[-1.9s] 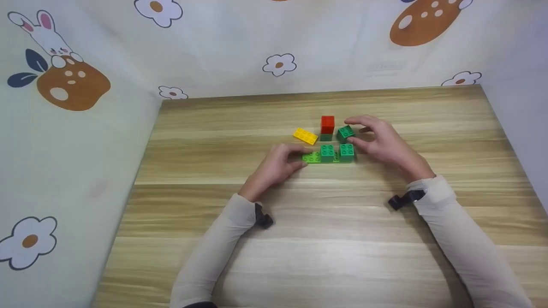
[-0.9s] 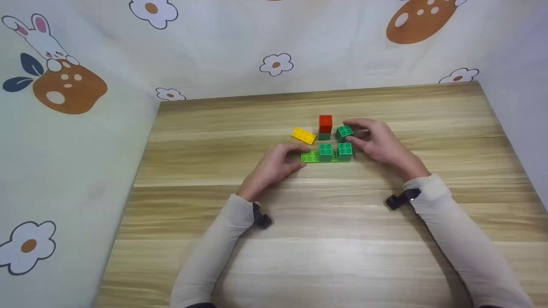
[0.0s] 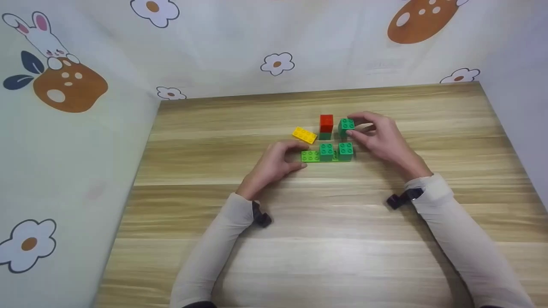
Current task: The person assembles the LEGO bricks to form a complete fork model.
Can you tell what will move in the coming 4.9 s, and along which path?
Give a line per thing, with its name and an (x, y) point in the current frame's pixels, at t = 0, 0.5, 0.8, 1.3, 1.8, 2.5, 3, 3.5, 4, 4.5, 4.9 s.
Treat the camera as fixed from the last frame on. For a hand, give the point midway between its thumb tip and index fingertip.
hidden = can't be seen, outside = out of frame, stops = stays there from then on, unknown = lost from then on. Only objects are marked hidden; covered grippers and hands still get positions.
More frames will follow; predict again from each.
green 2x2 brick: (346, 127) (347, 121) (347, 118) (337, 123) (323, 133) (309, 142) (307, 149) (307, 152) stops
right hand: (344, 128) (345, 122) (345, 120) (335, 124) (320, 135) (307, 144) (305, 151) stops

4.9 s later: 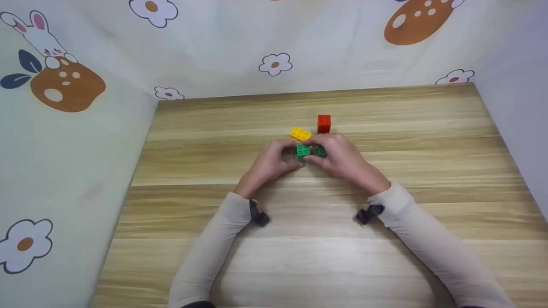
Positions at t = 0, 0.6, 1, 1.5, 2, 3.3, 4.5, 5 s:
left hand: (301, 159) (301, 159) (303, 159) (303, 158) (303, 158) (299, 158) (294, 138) (291, 144)
right hand: (300, 154) (302, 155) (304, 156) (303, 156) (303, 156) (337, 160) stops

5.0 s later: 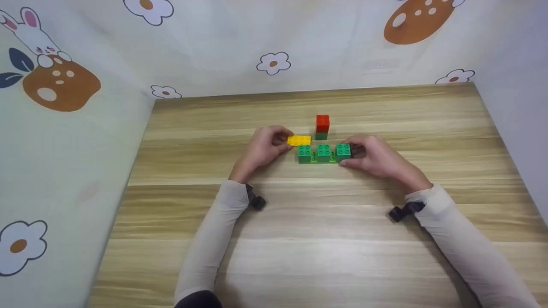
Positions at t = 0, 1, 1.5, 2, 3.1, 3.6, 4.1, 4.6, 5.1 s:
yellow flat brick: (299, 140) (316, 158) (316, 160) (316, 160) (316, 160) (316, 160) (319, 162) stops
left hand: (289, 144) (304, 161) (298, 151) (294, 155) (296, 157) (294, 157) (295, 161) (293, 159) (301, 131)

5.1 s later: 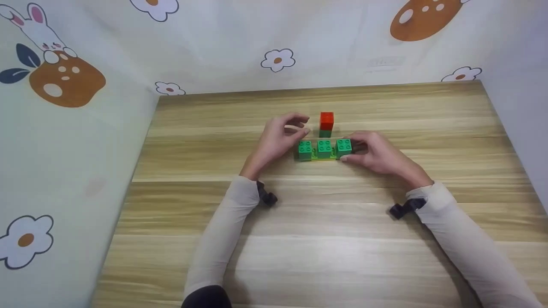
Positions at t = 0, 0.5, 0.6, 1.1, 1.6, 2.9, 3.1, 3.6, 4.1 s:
green 2x2 brick: (305, 150) (304, 151) (304, 151) (304, 151) (308, 146) (313, 113) (313, 114) (311, 117) (309, 125)
lime plate with two green bricks: (325, 151) (323, 153) (324, 153) (324, 153) (328, 148) (336, 120) (335, 120) (333, 123) (331, 128)
yellow flat brick: (325, 159) (323, 159) (324, 159) (323, 160) (327, 156) (332, 130) (332, 130) (331, 132) (330, 138)
red and green brick stack: (326, 124) (326, 124) (326, 124) (326, 125) (318, 125) (325, 143) stops
left hand: (305, 128) (320, 120) (321, 121) (319, 124) (312, 124) (318, 142) (319, 145) (308, 129) (301, 134)
right hand: (337, 156) (335, 157) (335, 157) (335, 156) (341, 151) (350, 126) (349, 125) (349, 127) (348, 131)

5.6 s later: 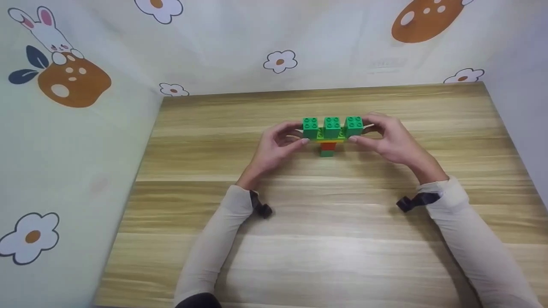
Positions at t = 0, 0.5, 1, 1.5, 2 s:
left hand: (302, 136) (302, 138) (301, 137) (301, 130) (299, 124)
right hand: (347, 136) (347, 137) (347, 137) (351, 123) (351, 123)

